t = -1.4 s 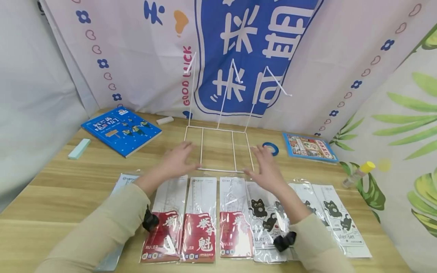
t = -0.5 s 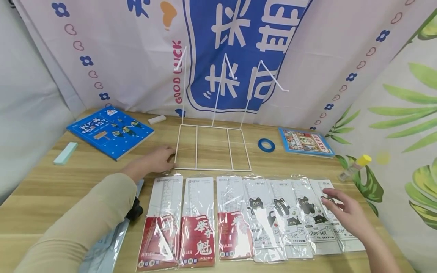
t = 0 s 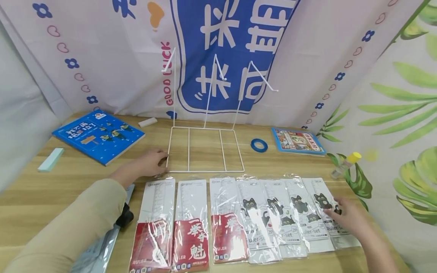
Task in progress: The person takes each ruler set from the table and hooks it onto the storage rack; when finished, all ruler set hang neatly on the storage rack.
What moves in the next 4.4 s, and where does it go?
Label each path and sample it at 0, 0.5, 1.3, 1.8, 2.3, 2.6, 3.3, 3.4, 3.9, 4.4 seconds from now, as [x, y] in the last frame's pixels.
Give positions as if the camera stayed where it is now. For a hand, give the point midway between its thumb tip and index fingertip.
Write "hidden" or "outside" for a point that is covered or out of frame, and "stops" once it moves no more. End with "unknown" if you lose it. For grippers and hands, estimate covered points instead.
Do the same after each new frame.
black cat ruler set: [329, 210] [331, 212] [326, 173] [270, 139] [252, 121] [251, 121] [235, 107] [233, 104] [224, 98] [215, 96]
right hand: [322, 203] [329, 203] [329, 171] [280, 135] [260, 112] [258, 113] [242, 101] [239, 98] [230, 94] [220, 98]

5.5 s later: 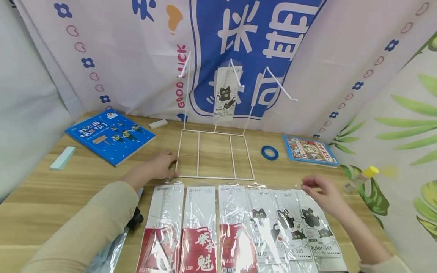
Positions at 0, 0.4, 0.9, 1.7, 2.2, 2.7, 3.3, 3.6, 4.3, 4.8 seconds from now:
black cat ruler set: [317, 227] [317, 227] [319, 229] [331, 219] [311, 171] [277, 134] [262, 134] [251, 127] [231, 108] [228, 105]
right hand: [295, 184] [314, 216] [310, 216] [327, 206] [310, 162] [280, 130] [265, 130] [254, 124] [233, 110] [227, 109]

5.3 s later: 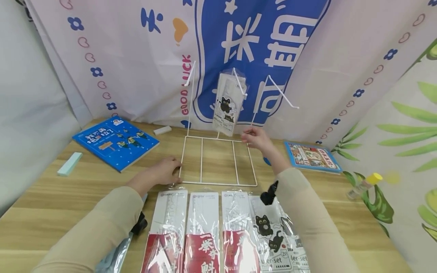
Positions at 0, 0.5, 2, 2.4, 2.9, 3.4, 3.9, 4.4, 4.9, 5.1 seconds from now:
black cat ruler set: [292, 239] [292, 239] [303, 232] [307, 234] [309, 209] [287, 164] [274, 141] [271, 139] [260, 132] [254, 127]
right hand: [237, 134] [280, 192] [296, 224] [300, 224] [304, 199] [289, 161] [278, 140] [273, 138] [263, 130] [257, 125]

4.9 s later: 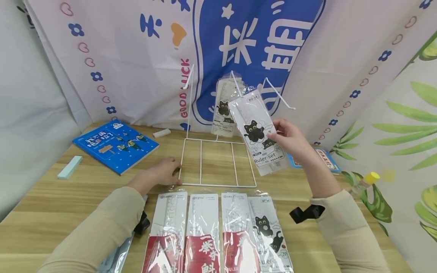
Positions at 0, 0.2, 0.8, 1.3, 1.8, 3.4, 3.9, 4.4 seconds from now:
black cat ruler set: [258, 133] [252, 128] [235, 118] [231, 116] [223, 110] stops
black cat ruler set: [268, 234] [268, 234] [268, 234] [268, 234] [268, 234] [273, 233] [280, 231] [285, 198]
right hand: [261, 131] [255, 126] [237, 120] [231, 127] [254, 151] [266, 226] [273, 221] [283, 190]

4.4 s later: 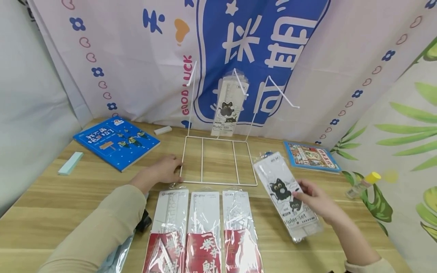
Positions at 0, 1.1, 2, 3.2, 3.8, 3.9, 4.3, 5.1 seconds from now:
black cat ruler set: [287, 197] [272, 141] [250, 129] [228, 109] stops
red and white ruler set: [240, 233] [240, 233] [240, 233] [240, 233] [240, 233] [240, 233] [242, 232] [268, 223]
right hand: [285, 189] [274, 137] [251, 128] [246, 152] [251, 224] [247, 229] [242, 223] [264, 215]

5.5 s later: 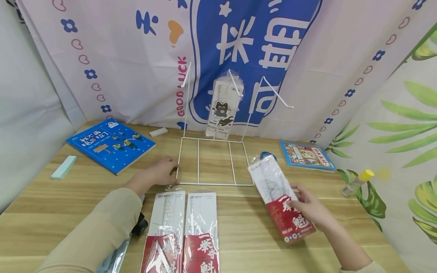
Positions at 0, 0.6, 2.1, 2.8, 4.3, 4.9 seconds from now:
red and white ruler set: [281, 199] [308, 155] [272, 119] [255, 111] stops
red and white ruler set: [201, 234] [201, 234] [201, 234] [201, 234] [220, 229] [241, 214]
right hand: [281, 194] [312, 159] [275, 122] [263, 126] [221, 225] [241, 206]

